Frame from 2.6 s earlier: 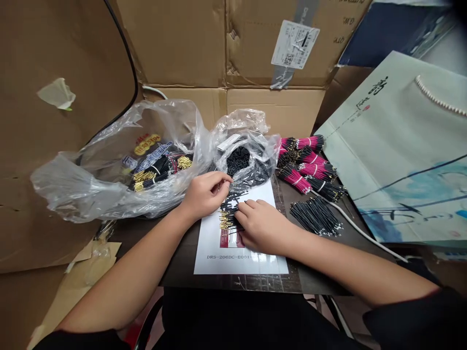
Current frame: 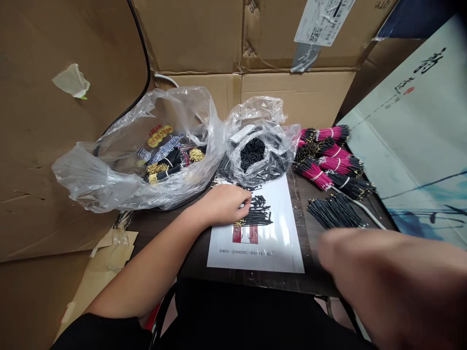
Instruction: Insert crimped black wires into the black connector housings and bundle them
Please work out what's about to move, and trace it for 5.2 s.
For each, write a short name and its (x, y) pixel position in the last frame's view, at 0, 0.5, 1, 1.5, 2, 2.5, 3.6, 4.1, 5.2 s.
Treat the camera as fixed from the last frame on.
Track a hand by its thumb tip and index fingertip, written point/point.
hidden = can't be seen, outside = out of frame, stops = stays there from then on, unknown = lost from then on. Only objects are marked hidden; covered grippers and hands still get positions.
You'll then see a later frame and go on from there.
bunch of black wires with gold terminals: (253, 218) (253, 218) (253, 218) (253, 218) (255, 217) (255, 218) (255, 222) (251, 222) (246, 225)
left hand: (249, 205)/(245, 207) (247, 207)/(245, 208) (242, 208)/(237, 207) (240, 207)/(236, 209) (239, 213)/(234, 215) (256, 237)/(243, 215) (247, 225)/(241, 221) (248, 226)/(241, 223) (242, 201)/(242, 204)

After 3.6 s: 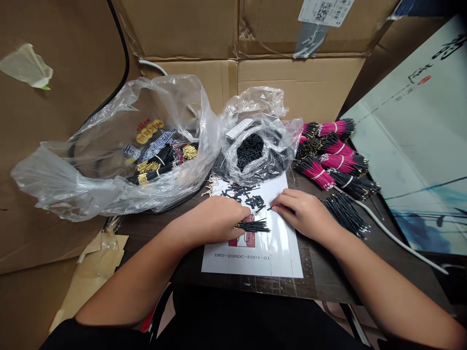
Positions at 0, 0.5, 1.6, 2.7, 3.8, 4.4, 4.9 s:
bunch of black wires with gold terminals: (252, 226) (248, 225) (243, 228) (256, 217) (283, 229) (281, 230) (284, 235)
left hand: (243, 229)/(238, 224) (244, 229)/(237, 226) (239, 205)/(238, 207) (272, 223)/(263, 217) (292, 251)/(299, 209) (291, 255)/(304, 211) (287, 268)/(306, 226)
right hand: (275, 208)/(273, 208) (254, 238)/(256, 227) (250, 237)/(256, 228) (255, 233)/(252, 241) (262, 233)/(265, 239) (261, 233)/(251, 218) unknown

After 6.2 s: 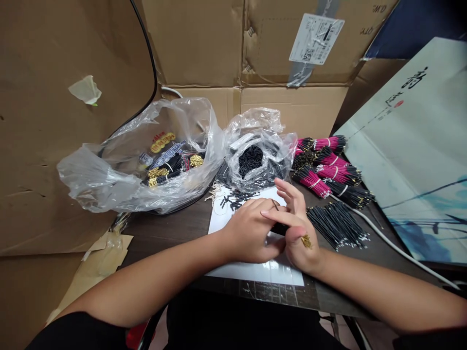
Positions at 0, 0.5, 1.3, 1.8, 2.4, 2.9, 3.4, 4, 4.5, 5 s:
bunch of black wires with gold terminals: (283, 230) (285, 230) (270, 231) (274, 232) (269, 244) (254, 219) (234, 188) (253, 206) (253, 208) (244, 206)
left hand: (284, 238)/(280, 221) (284, 234)/(285, 227) (275, 235)/(270, 232) (293, 237)/(297, 227) (289, 243)/(270, 256) (276, 220)/(253, 231) (248, 179)/(238, 198) (258, 203)/(253, 204) (261, 204)/(255, 211) (259, 197)/(250, 209)
right hand: (298, 232)/(264, 218) (293, 229)/(263, 212) (271, 227)/(287, 234) (276, 278)/(257, 214) (303, 225)/(258, 191) (258, 209)/(259, 210) (254, 205)/(256, 206) (266, 205)/(263, 205) (267, 206)/(261, 203) (263, 207)/(257, 199)

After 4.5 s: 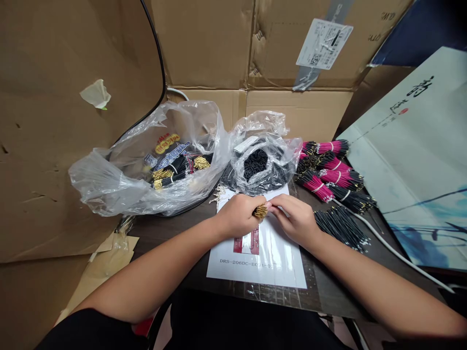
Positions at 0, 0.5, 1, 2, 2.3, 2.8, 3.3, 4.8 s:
bunch of black wires with gold terminals: (258, 212) (251, 210) (256, 225) (264, 228) (267, 228) (268, 230) stops
small black connector sleeve: hidden (267, 204) (275, 210) (285, 217) (283, 222) (282, 223) stops
left hand: (267, 208)/(261, 215) (266, 202)/(257, 213) (272, 217)/(263, 221) (276, 221)/(267, 223) (269, 221)/(266, 225) (268, 223)/(266, 225) (270, 223)/(266, 224) (263, 226)/(264, 224)
right hand: (273, 210)/(267, 207) (268, 211)/(262, 203) (279, 215)/(275, 211) (290, 222)/(289, 219) (288, 228)/(282, 221) (288, 229)/(282, 223) (290, 228)/(285, 222) (289, 235)/(279, 228)

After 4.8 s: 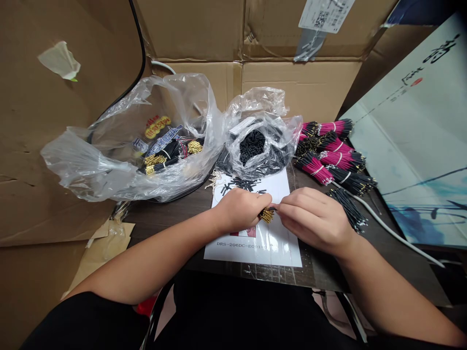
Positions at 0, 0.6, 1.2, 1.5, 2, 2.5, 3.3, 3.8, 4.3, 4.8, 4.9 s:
bunch of black wires with gold terminals: (266, 214) (265, 212) (266, 212) (266, 213) (260, 211) (258, 213) (258, 213) (257, 216) (263, 222) (271, 247) (271, 248)
small black connector sleeve: (276, 207) hidden hidden hidden hidden hidden (277, 198) (285, 191) (401, 189) hidden hidden
left hand: (259, 210)/(260, 207) (262, 208)/(260, 205) (263, 207)/(259, 206) (262, 210)/(260, 207) (270, 204)/(264, 206) (273, 208)/(267, 212) (272, 206)/(274, 206) (270, 208)/(274, 206) (275, 218)/(277, 217) (285, 240)/(281, 235) (285, 241)/(280, 236)
right hand: (284, 216)/(275, 210) (280, 220)/(271, 207) (280, 214)/(272, 205) (278, 214)/(272, 208) (274, 218)/(277, 194) (276, 210)/(274, 205) (281, 205)/(278, 200) (288, 193)/(287, 192) (403, 191)/(406, 194) (351, 182)/(346, 176) (309, 190)/(302, 186)

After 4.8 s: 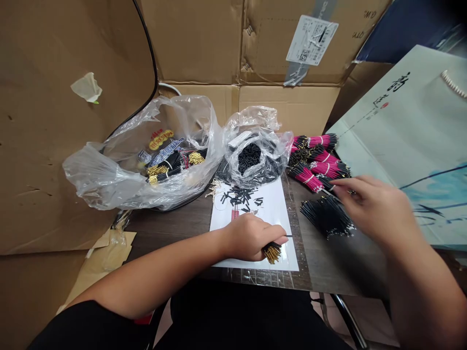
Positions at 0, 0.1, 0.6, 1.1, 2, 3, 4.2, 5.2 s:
bunch of black wires with gold terminals: (269, 251) (270, 251) (265, 241) (254, 220) (258, 219) (260, 212) (264, 216) (264, 216)
small black connector sleeve: hidden hidden (256, 204) (269, 199) (274, 207) (273, 208) stops
left hand: (282, 243)/(279, 239) (282, 244)/(277, 240) (279, 235)/(276, 233) (268, 213)/(268, 214) (271, 214)/(269, 215) (262, 207)/(261, 207) (267, 207)/(257, 210) (266, 209)/(259, 209)
right hand: (337, 190)/(333, 184) (302, 197)/(296, 193) (262, 202)/(262, 203) (270, 201)/(267, 202) (278, 210)/(276, 205) (279, 210)/(277, 210) stops

